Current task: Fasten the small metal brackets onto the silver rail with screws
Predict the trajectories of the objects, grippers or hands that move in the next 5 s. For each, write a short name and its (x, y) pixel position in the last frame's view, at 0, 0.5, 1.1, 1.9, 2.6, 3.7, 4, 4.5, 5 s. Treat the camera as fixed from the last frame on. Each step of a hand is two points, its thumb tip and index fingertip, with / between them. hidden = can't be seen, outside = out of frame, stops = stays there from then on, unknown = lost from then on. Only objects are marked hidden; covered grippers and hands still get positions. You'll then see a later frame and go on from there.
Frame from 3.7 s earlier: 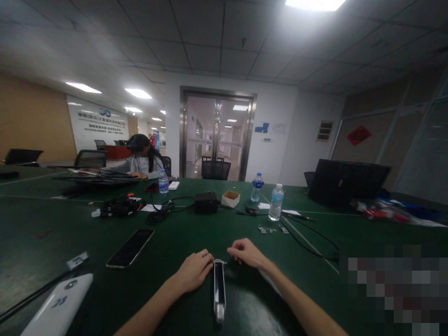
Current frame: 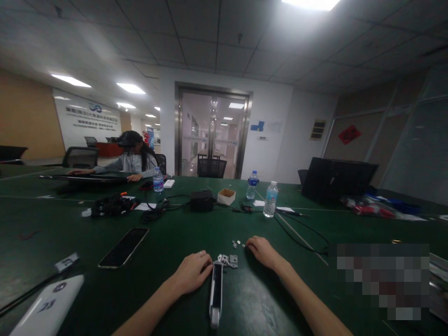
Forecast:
right hand: (250, 245)/(245, 248) (247, 245)/(245, 248) (247, 247)/(244, 250) (249, 250)/(245, 251) (249, 249)/(245, 251) (255, 252)/(248, 251) (256, 257)/(248, 254) (247, 252)/(247, 255) (243, 251)/(243, 252)

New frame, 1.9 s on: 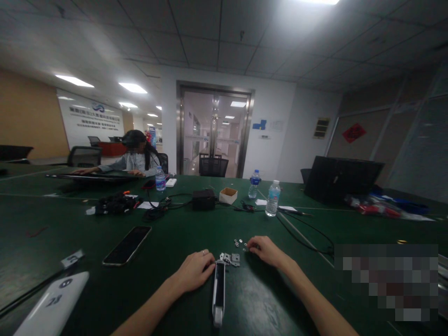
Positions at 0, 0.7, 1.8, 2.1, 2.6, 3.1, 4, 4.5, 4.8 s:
right hand: (251, 249)/(247, 250) (251, 248)/(247, 250) (257, 251)/(250, 249) (258, 256)/(250, 253) (249, 250)/(249, 254) (245, 250)/(245, 251) (253, 248)/(249, 248) (249, 249)/(248, 252) (235, 261)/(235, 263)

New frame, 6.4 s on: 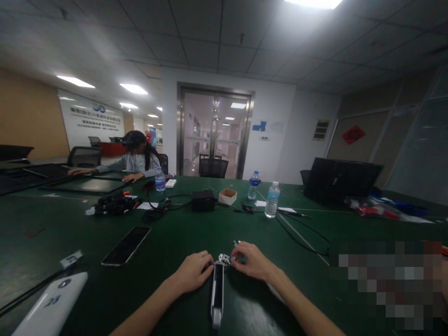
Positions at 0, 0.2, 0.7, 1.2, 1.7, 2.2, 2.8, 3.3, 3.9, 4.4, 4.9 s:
right hand: (234, 262)/(232, 259) (228, 268)/(227, 264) (228, 268)/(228, 267) (231, 263)/(230, 261) (257, 254)/(252, 253) (258, 262)/(255, 262) (236, 265)/(233, 266) (231, 264)/(227, 266) (231, 267)/(227, 265) (227, 268)/(225, 265) (227, 266)/(224, 263)

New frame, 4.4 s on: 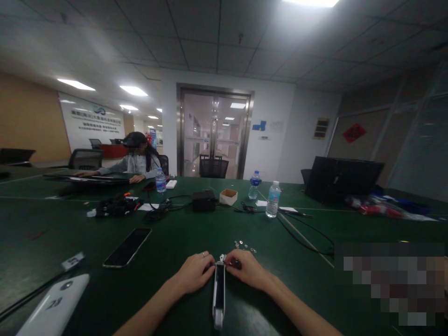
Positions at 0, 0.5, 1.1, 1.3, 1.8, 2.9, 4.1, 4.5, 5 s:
right hand: (229, 268)/(226, 266) (229, 267)/(226, 263) (256, 256)/(251, 254) (256, 258)/(252, 257) (241, 267)/(238, 267) (231, 268)/(228, 267) (247, 254)/(246, 254) (246, 254)/(245, 255) (233, 267)/(233, 268)

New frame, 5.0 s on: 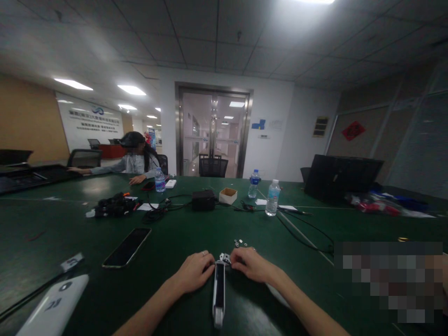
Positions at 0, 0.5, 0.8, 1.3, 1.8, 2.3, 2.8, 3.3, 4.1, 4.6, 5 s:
right hand: (233, 266)/(232, 267) (232, 266)/(230, 265) (230, 265)/(228, 264) (230, 269)/(228, 264) (230, 267)/(229, 266) (229, 268)/(227, 265) (230, 268)/(229, 266) (248, 244)/(244, 245) (248, 257)/(248, 257) (234, 267)/(231, 266) (232, 264)/(230, 265)

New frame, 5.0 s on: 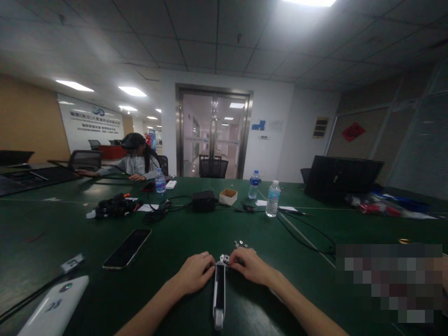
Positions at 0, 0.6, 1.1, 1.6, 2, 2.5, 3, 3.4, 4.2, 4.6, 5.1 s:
left hand: (214, 268)/(214, 270) (214, 268)/(214, 271) (214, 268)/(214, 270) (213, 268)/(214, 270) (215, 270)/(214, 274) (217, 270)/(216, 271) (218, 266)/(219, 260) (220, 268)/(226, 267) (215, 268)/(219, 266) (211, 270)/(213, 268) (212, 270)/(214, 268)
right hand: (233, 266)/(230, 266) (232, 270)/(230, 267) (229, 270)/(227, 267) (245, 245)/(244, 246) (256, 251)/(254, 251) (256, 253)/(254, 252) (233, 258)/(231, 258) (220, 269)/(223, 263) (224, 264)/(225, 261) (240, 267)/(235, 268) (240, 270)/(235, 271)

